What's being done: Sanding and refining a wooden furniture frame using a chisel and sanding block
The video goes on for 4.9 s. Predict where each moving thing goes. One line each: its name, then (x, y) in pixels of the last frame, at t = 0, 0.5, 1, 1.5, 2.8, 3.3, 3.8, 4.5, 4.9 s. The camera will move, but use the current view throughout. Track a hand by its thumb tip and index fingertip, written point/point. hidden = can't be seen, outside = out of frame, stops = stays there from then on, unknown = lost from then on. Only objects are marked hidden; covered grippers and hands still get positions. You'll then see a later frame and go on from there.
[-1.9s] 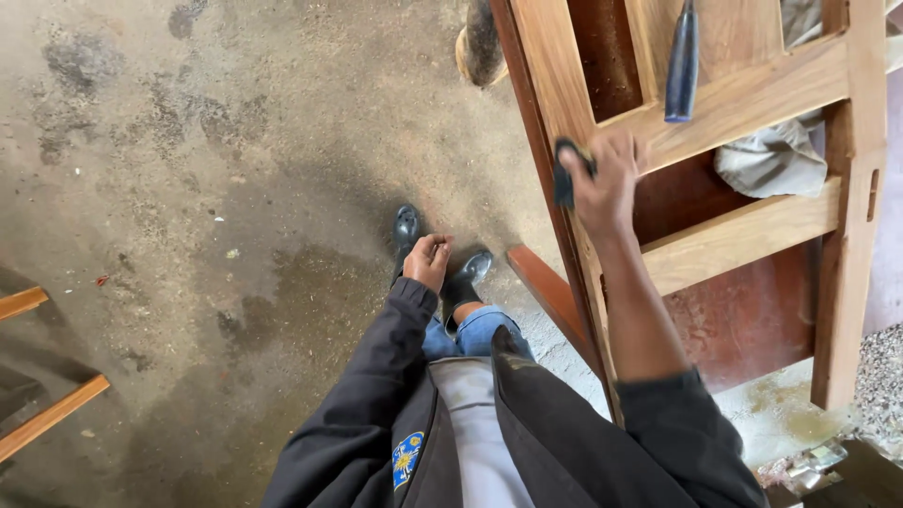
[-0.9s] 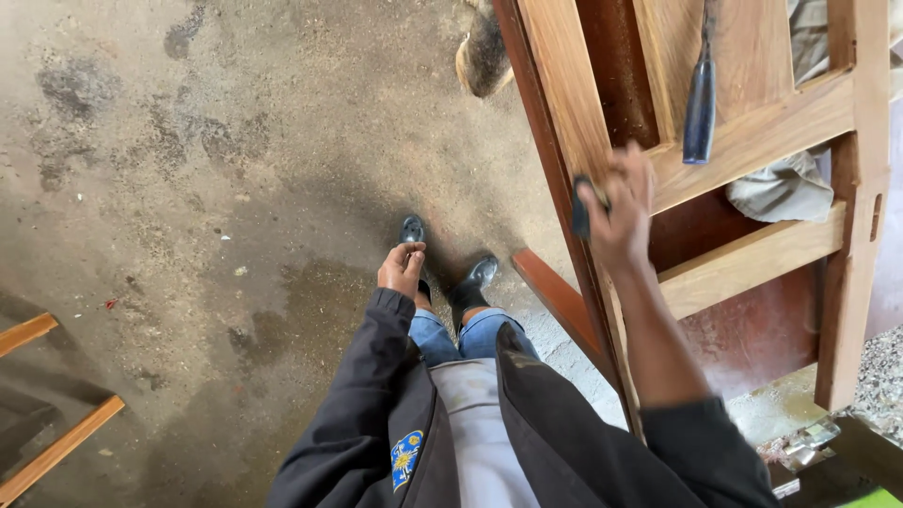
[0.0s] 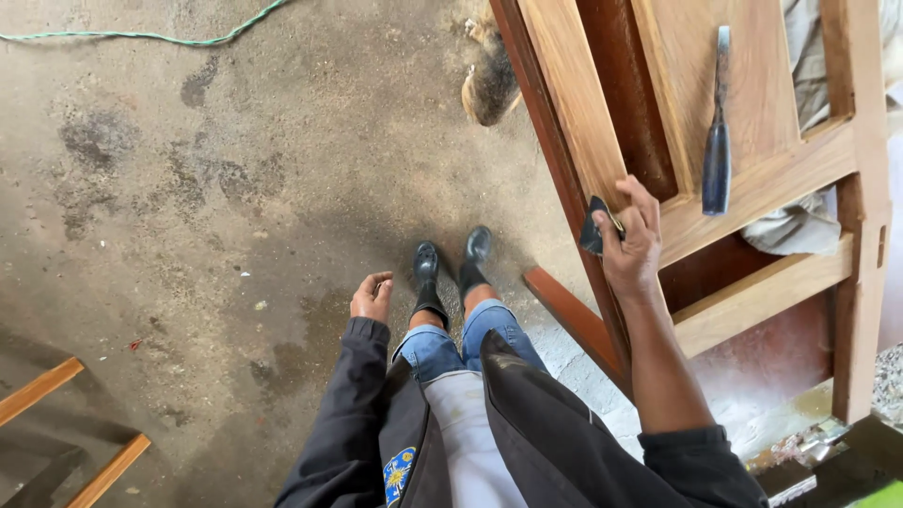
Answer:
dark sanding block: (598, 226) (579, 154) outside outside outside outside outside outside outside
left hand: (390, 282)/(391, 274) (380, 237)/(380, 229) (337, 163)/(340, 160) (285, 123)/(289, 121) (245, 78)/(250, 82) (247, 80)/(253, 83) (243, 87)/(248, 91) (232, 104)/(236, 103) (240, 87)/(243, 86)
right hand: (592, 201)/(610, 213) (576, 124)/(595, 142) outside outside outside outside outside outside outside

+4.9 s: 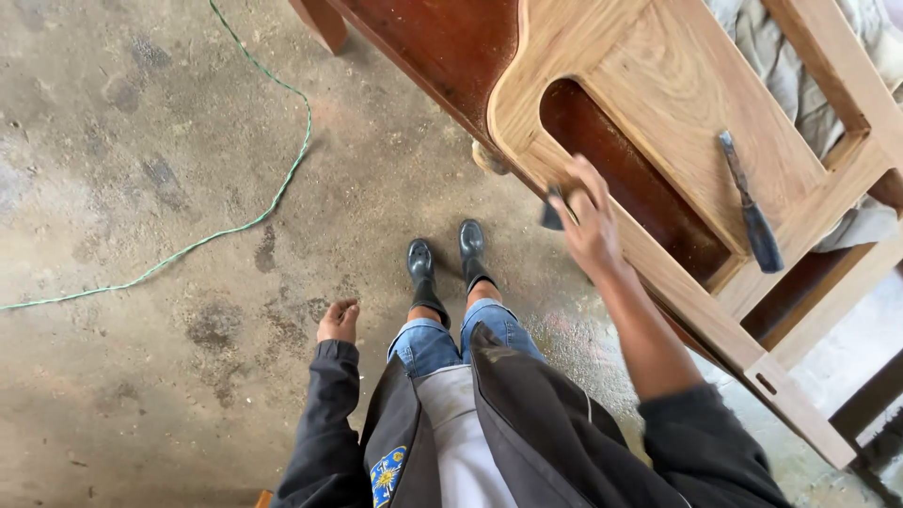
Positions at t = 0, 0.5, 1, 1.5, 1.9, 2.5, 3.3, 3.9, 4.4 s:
dark sanding block: (555, 209) (556, 213) (796, 300) (771, 297) (815, 292) (713, 236) (655, 160) (612, 115) (644, 141)
chisel with dark blue handle: (749, 203) (749, 203) (749, 203) (840, 259) (896, 278) (845, 291) stops
left hand: (355, 311)/(354, 305) (394, 303)/(384, 296) (576, 299)/(587, 290) (691, 319)/(701, 311) (678, 266)/(668, 238) (605, 198)/(546, 169) (598, 196)/(523, 179) (595, 194)/(519, 176) (601, 190)/(521, 171)
right hand: (549, 195)/(564, 198) (582, 225)/(597, 230) (819, 292)/(845, 282) (802, 298)/(822, 295) (840, 297)/(859, 293) (720, 229)/(747, 230) (649, 149)/(674, 152) (604, 109)/(631, 108) (633, 143)/(654, 143)

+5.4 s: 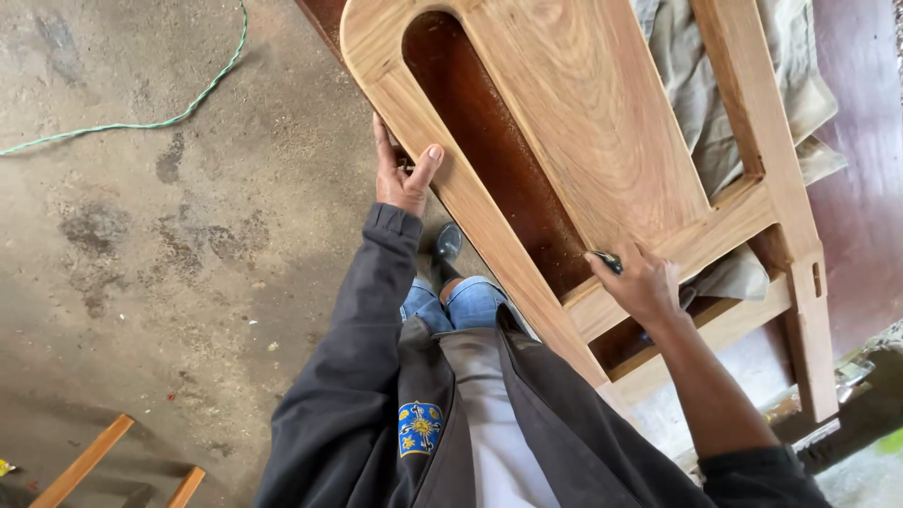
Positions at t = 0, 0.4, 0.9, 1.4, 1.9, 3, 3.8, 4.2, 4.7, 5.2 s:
dark sanding block: (608, 262) (487, 45) (575, 71) stops
reddish-brown folded sandpaper: hidden hidden (452, 119) (469, 0) (458, 23) (453, 21) outside (454, 19) (470, 19) (467, 26)
left hand: (441, 142)/(376, 110) (434, 151)/(373, 110) (431, 117)/(415, 60) (457, 131)/(406, 83) (455, 128)/(408, 78) (454, 125)/(408, 72) (452, 127)/(402, 74) (449, 129)/(400, 78) (454, 131)/(407, 77) (448, 139)/(399, 85)
right hand: (580, 251)/(610, 255) (465, 36)/(489, 29) (456, 128)/(453, 87) (451, 4)/outside (446, 21)/(467, 2) (438, 12)/outside (453, 2)/outside (452, 22)/outside (453, 13)/outside (451, 22)/outside

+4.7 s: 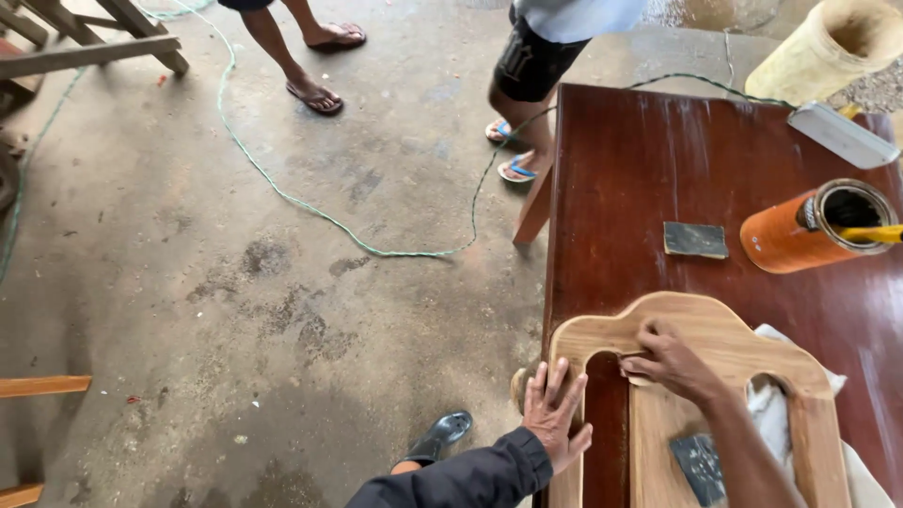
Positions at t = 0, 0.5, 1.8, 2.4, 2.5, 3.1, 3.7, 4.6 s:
reddish-brown folded sandpaper: (634, 373) (627, 373) (626, 358) (671, 330) (664, 340) (623, 364) (629, 362) (619, 363)
right hand: (624, 361)/(647, 355) (618, 363)/(634, 355) (617, 359)/(636, 348) (654, 342)/(680, 345) (663, 342)/(686, 349) (615, 363)/(625, 361) (619, 358)/(632, 359) (611, 354)/(626, 355)

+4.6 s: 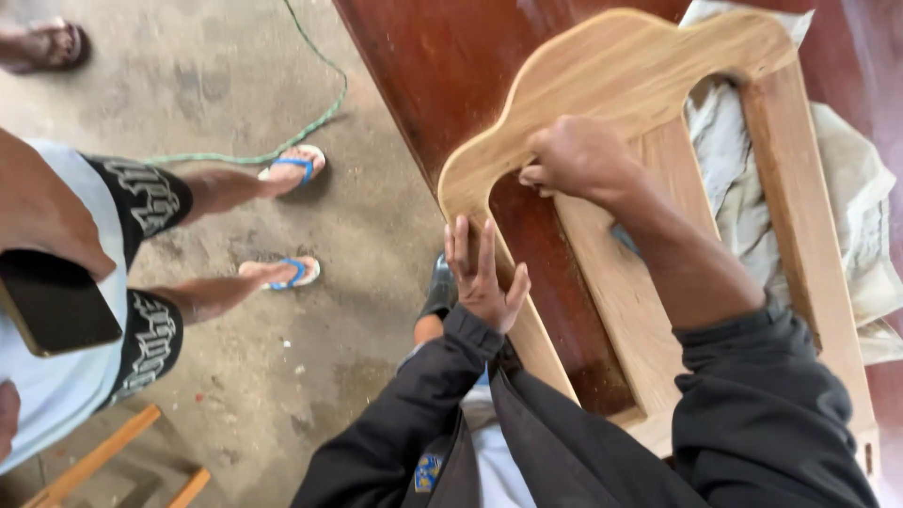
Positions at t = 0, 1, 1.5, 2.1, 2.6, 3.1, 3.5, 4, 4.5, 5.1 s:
dark sanding block: (625, 238) (625, 238) (625, 238) (625, 238) (625, 238) (625, 238) (625, 238) (625, 238) (651, 241) (550, 182)
reddish-brown folded sandpaper: (536, 179) (540, 172) (560, 133) (537, 179) (541, 175) (638, 167) (551, 182) (638, 106) (611, 64) (611, 64)
left hand: (524, 260)/(491, 221) (525, 262)/(494, 222) (525, 262)/(495, 225) (526, 262)/(493, 224) (527, 262)/(497, 221) (542, 171)/(497, 116) (505, 169)/(485, 123) (519, 177)/(496, 120) (503, 169)/(482, 128) (468, 170)/(462, 143)
right hand: (522, 177)/(542, 162) (528, 173)/(548, 155) (543, 146)/(589, 142) (526, 179)/(545, 161) (535, 179)/(559, 163) (627, 161)/(646, 161) (534, 178)/(558, 176) (618, 106)/(640, 111) (628, 229)/(661, 219) (536, 175)/(551, 165)

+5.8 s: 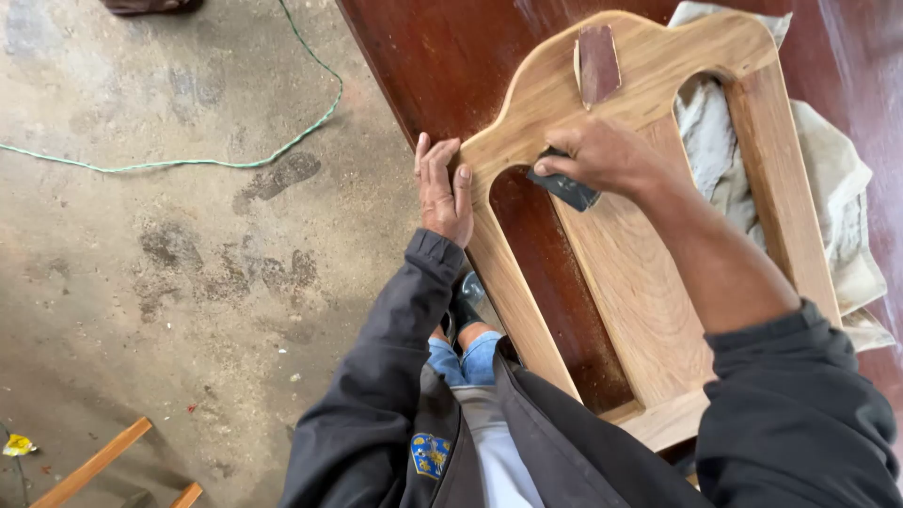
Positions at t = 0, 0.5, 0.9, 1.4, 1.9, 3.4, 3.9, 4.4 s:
dark sanding block: (564, 182) (541, 178) (559, 191) (547, 186) (557, 193) (581, 183) (562, 179) (545, 172)
right hand: (536, 175)/(553, 165) (521, 177)/(532, 165) (537, 183)/(555, 177) (526, 174)/(551, 171) (537, 181)/(565, 179) (558, 181)/(582, 184) (540, 172)/(561, 175) (530, 171)/(550, 161)

